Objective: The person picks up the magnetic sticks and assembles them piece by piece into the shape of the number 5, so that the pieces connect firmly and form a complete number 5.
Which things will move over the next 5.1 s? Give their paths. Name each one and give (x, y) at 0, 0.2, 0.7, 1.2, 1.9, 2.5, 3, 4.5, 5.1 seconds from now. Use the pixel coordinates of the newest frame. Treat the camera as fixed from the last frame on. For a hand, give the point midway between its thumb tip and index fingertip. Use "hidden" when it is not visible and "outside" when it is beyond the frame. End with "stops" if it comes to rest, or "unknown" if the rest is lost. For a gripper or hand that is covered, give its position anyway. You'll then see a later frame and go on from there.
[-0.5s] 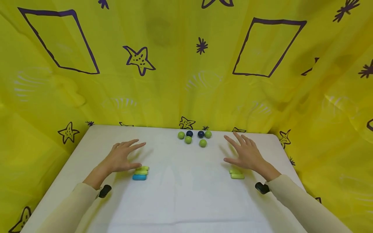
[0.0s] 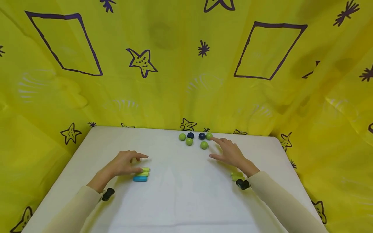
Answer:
green magnetic ball: (204, 145) (204, 145) (204, 145) (205, 147) (207, 151) (207, 159) (206, 162) stops
light green magnetic stick: (143, 170) (143, 170) (143, 170) (143, 167) (149, 166) (166, 162) (183, 162) (196, 162) (196, 162)
left hand: (147, 164) (148, 166) (147, 168) (148, 168) (152, 167) (171, 164) (187, 163) (199, 159) (186, 140)
right hand: (213, 147) (208, 145) (205, 145) (207, 147) (209, 152) (209, 160) (208, 163) stops

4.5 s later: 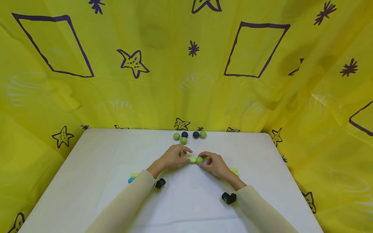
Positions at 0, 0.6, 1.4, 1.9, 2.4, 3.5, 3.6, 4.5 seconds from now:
green magnetic ball: (177, 136) (177, 136) (174, 137) (172, 137) (173, 142) (173, 153) (175, 154) (178, 154)
left hand: (193, 157) (180, 139) (177, 137) (175, 137) (176, 143) (176, 154) (178, 154) (182, 155)

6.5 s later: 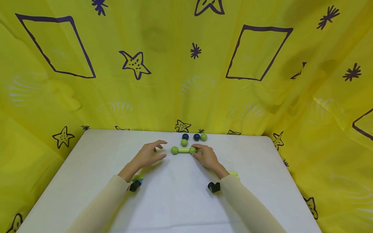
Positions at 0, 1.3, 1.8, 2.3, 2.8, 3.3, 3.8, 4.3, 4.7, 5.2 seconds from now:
light green magnetic stick: (138, 177) (137, 176) (137, 174) (137, 173) (145, 166) (151, 160) (158, 158) (166, 159) (171, 158) (173, 158)
left hand: (169, 150) (142, 174) (143, 176) (142, 174) (149, 167) (156, 161) (162, 159) (170, 160) (175, 159) (177, 160)

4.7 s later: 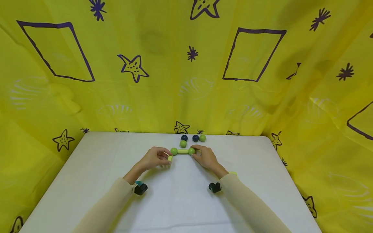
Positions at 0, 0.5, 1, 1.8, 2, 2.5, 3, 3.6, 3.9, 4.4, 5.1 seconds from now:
left hand: (174, 160) (176, 161) (177, 159) (178, 160) (178, 161) (179, 162) (179, 161) (183, 144) (187, 143) stops

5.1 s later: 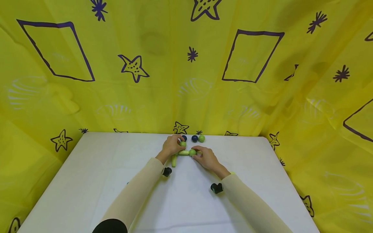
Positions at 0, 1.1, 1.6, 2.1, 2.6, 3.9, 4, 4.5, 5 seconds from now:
green magnetic ball: (182, 144) (172, 142) (168, 150) (169, 160) (170, 163) stops
left hand: (188, 145) (176, 142) (172, 151) (173, 162) (174, 165) stops
right hand: (194, 153) (194, 153) (194, 150) (195, 149) (195, 149) (181, 154) (179, 155) stops

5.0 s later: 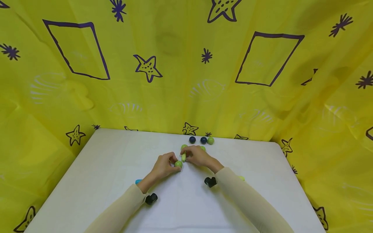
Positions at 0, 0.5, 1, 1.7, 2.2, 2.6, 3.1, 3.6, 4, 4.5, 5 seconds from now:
right hand: (186, 157) (186, 156) (186, 156) (187, 157) (187, 157) (197, 155) (218, 160) (233, 170) (238, 177) stops

